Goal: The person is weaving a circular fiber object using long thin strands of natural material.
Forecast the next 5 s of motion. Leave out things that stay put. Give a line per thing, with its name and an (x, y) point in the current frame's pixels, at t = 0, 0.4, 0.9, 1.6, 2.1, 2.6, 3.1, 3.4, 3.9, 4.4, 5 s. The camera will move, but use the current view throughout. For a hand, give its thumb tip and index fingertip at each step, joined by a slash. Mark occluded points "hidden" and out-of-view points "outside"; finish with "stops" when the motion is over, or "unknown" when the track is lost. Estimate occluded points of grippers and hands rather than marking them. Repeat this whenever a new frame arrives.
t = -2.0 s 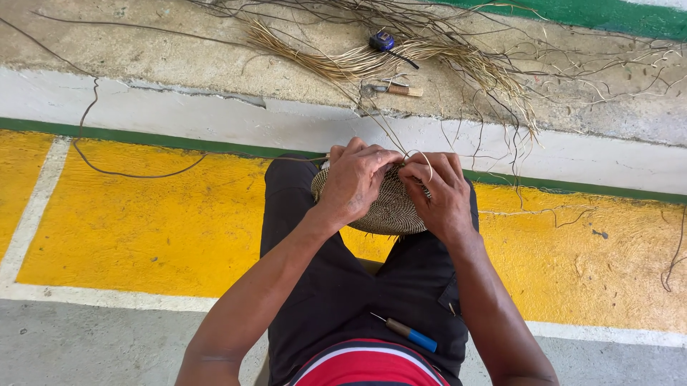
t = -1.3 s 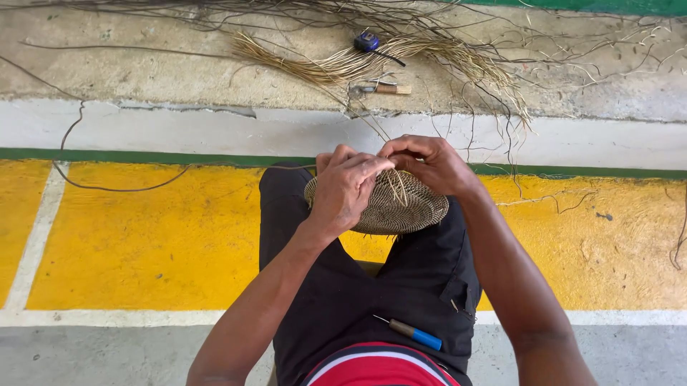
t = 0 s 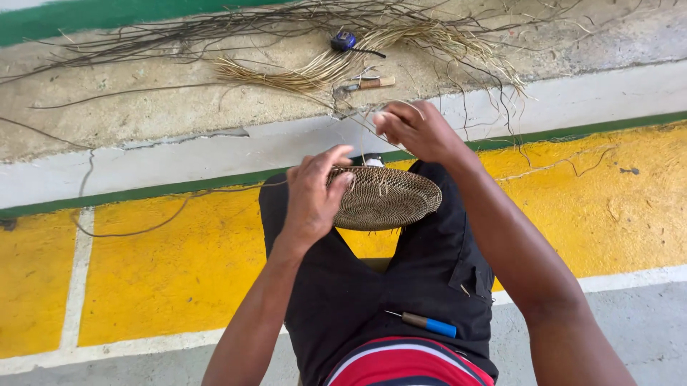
round woven fiber disc: (376, 197) (365, 211) (371, 230) (369, 223) (371, 226) (371, 214) (373, 212) (369, 207) (365, 210) (365, 208) (371, 209)
thin pale weaving strand: (399, 105) (367, 168) (438, 189) (435, 182) (431, 180) (393, 173) (398, 140) (466, 187) (417, 155) (414, 166) (396, 191)
left hand: (351, 178)/(350, 153) (338, 205)/(337, 195) (365, 254)/(366, 242) (375, 247)/(377, 233) (380, 239)/(377, 229) (383, 192)/(382, 184) (379, 179)/(377, 174) (376, 171)/(389, 165) (374, 173)/(389, 166) (372, 177)/(388, 166) (375, 180)/(394, 167)
right hand: (377, 123)/(386, 135) (397, 211)/(395, 196) (420, 246)/(418, 237) (397, 242)/(405, 230) (403, 238)/(411, 221) (406, 189)/(405, 185) (401, 151)/(403, 164) (461, 175)/(450, 167) (397, 184)/(402, 180) (390, 182)/(394, 175) (390, 165)/(382, 165)

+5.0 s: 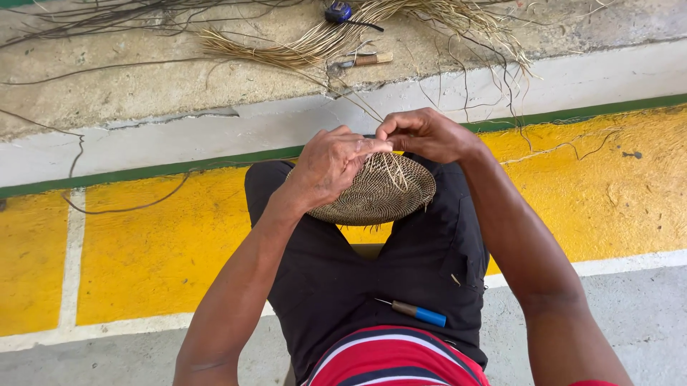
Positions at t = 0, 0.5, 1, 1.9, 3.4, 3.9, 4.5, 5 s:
blue-handled awl: (416, 312) (416, 312) (416, 312) (416, 312) (416, 312) (416, 312) (405, 307) (407, 230)
thin pale weaving strand: (393, 169) (419, 106) (379, 103) (396, 123) (375, 116) (394, 140) (422, 200) (422, 200)
left hand: (370, 158)/(390, 144) (370, 147)/(387, 142) (365, 139)/(379, 131) (368, 141)/(382, 137) (363, 142)/(378, 139) (363, 139)/(374, 136) (366, 139)/(379, 136) (369, 169)/(385, 157)
right hand: (387, 142)/(378, 142) (386, 120)/(380, 119) (387, 60)/(394, 82) (387, 153)/(393, 147) (375, 85)/(388, 100) (413, 162)/(408, 151) (415, 310)/(407, 291) (398, 230)/(398, 207)

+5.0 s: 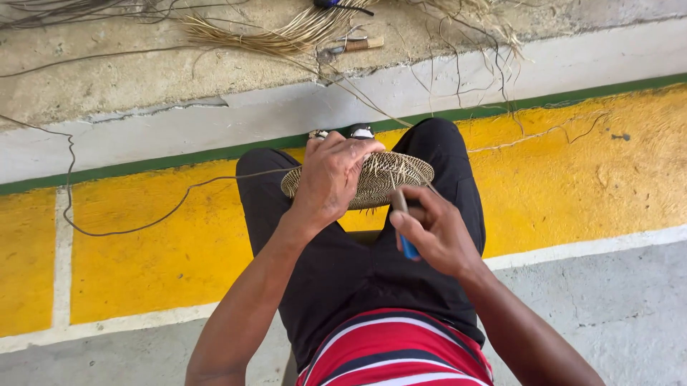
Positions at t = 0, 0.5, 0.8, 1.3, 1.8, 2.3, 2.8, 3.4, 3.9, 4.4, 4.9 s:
blue-handled awl: (404, 220) (392, 212) (388, 212) (389, 217) (398, 217) (398, 214) (400, 212) (402, 216) (392, 216) (409, 278) (414, 300)
thin pale weaving strand: (427, 184) (427, 184) (427, 184) (427, 184) (427, 184) (427, 184) (427, 184) (427, 184) (427, 184) (427, 184) (389, 155)
left hand: (364, 159)/(380, 145) (365, 165)/(381, 149) (365, 167)/(380, 151) (368, 171)/(383, 155) (364, 174)/(381, 157) (360, 168)/(376, 152) (360, 170)/(377, 155) (364, 169)/(378, 154) (362, 172)/(377, 157) (361, 156)/(374, 142) (359, 163)/(373, 149)
right hand: (394, 220)/(395, 196) (396, 198)/(373, 192) (402, 198)/(371, 191) (398, 203)/(370, 193) (405, 201)/(373, 197) (396, 199)/(374, 194) (398, 199)/(375, 193) (404, 198)/(374, 199) (392, 198)/(369, 194) (403, 286)/(406, 263) (381, 132)/(389, 137)

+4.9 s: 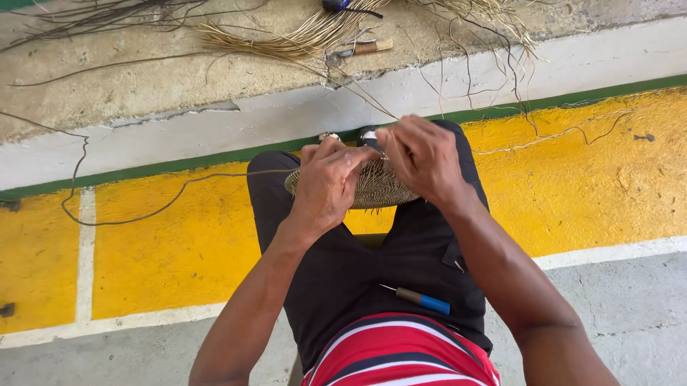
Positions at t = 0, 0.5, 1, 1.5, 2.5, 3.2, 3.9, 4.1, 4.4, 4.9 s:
thin pale weaving strand: (383, 159) (382, 145) (391, 146) (389, 151) (372, 140) (387, 163) (384, 141) (378, 147) (371, 160) (365, 127)
left hand: (359, 165)/(374, 151) (363, 153)/(376, 143) (365, 155)/(378, 141) (365, 154)/(378, 136) (363, 154)/(381, 146) (360, 143)/(371, 133) (361, 147)/(372, 139) stops
right hand: (381, 134)/(390, 139) (429, 161)/(419, 156) (383, 167)/(388, 161) (385, 160)/(384, 151) (378, 122)/(370, 128) (399, 163)/(392, 151) (384, 155)/(389, 146) (378, 158)/(379, 150) (379, 137)/(369, 131) (380, 116)/(370, 104)

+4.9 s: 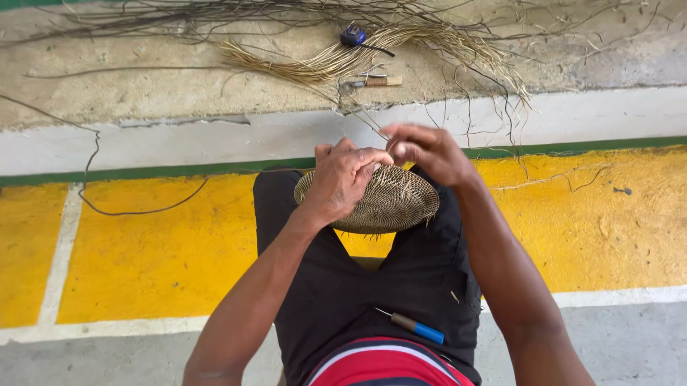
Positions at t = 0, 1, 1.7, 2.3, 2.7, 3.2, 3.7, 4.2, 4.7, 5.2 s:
round woven fiber disc: (370, 198) (374, 197) (372, 197) (370, 196) (373, 198) (378, 198) (376, 200) (374, 202) (375, 221) (375, 222)
thin pale weaving strand: (389, 145) (401, 153) (400, 148) (402, 155) (396, 157) (391, 171) (388, 146) (383, 143) (397, 189) (395, 197)
left hand: (380, 166)/(392, 159) (384, 161)/(392, 156) (386, 158)/(393, 153) (386, 158)/(395, 152) (385, 160)/(393, 153) (385, 169)/(395, 163) (380, 167)/(390, 165) (361, 185)/(363, 168) (362, 235)/(365, 217) (356, 213)/(347, 203)
right hand: (398, 138)/(389, 127) (407, 176)/(409, 161) (398, 164)/(406, 156) (392, 169)/(395, 159) (394, 172)/(396, 160) (396, 162)/(384, 155) (385, 130)/(394, 137) (396, 173)/(400, 165) (412, 229)/(405, 219) (409, 230)/(400, 218)

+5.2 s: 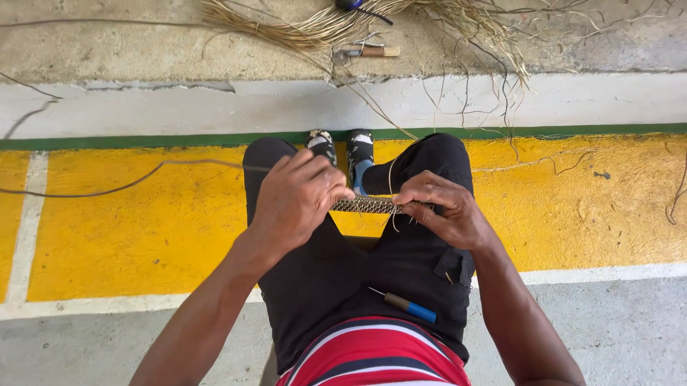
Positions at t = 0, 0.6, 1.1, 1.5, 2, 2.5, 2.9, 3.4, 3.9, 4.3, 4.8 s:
round woven fiber disc: (368, 204) (365, 201) (367, 201) (366, 202) (362, 199) (365, 202) (371, 202) (370, 201) (376, 199) (378, 183) (378, 179)
thin pale weaving strand: (391, 177) (387, 172) (384, 176) (396, 230) (396, 229) (396, 238) (391, 229) (386, 178) (387, 175) (391, 136) (418, 120)
left hand: (349, 193)/(340, 182) (363, 192)/(347, 178) (360, 195)/(348, 183) (363, 204)/(350, 188) (368, 214)/(350, 202) (367, 222)/(355, 206) (371, 229)/(370, 215) (373, 223)/(371, 210) (372, 203)/(371, 195) (390, 169)/(393, 157) (390, 156)/(398, 146)
right hand: (403, 212)/(395, 200) (397, 210)/(382, 194) (392, 214)/(379, 198) (388, 221)/(375, 207) (388, 218)/(376, 204) (395, 229)/(389, 203) (407, 233)/(412, 211) (402, 224)/(397, 209) (400, 210)/(397, 198) (403, 138)/(398, 137) (420, 120)/(419, 138)

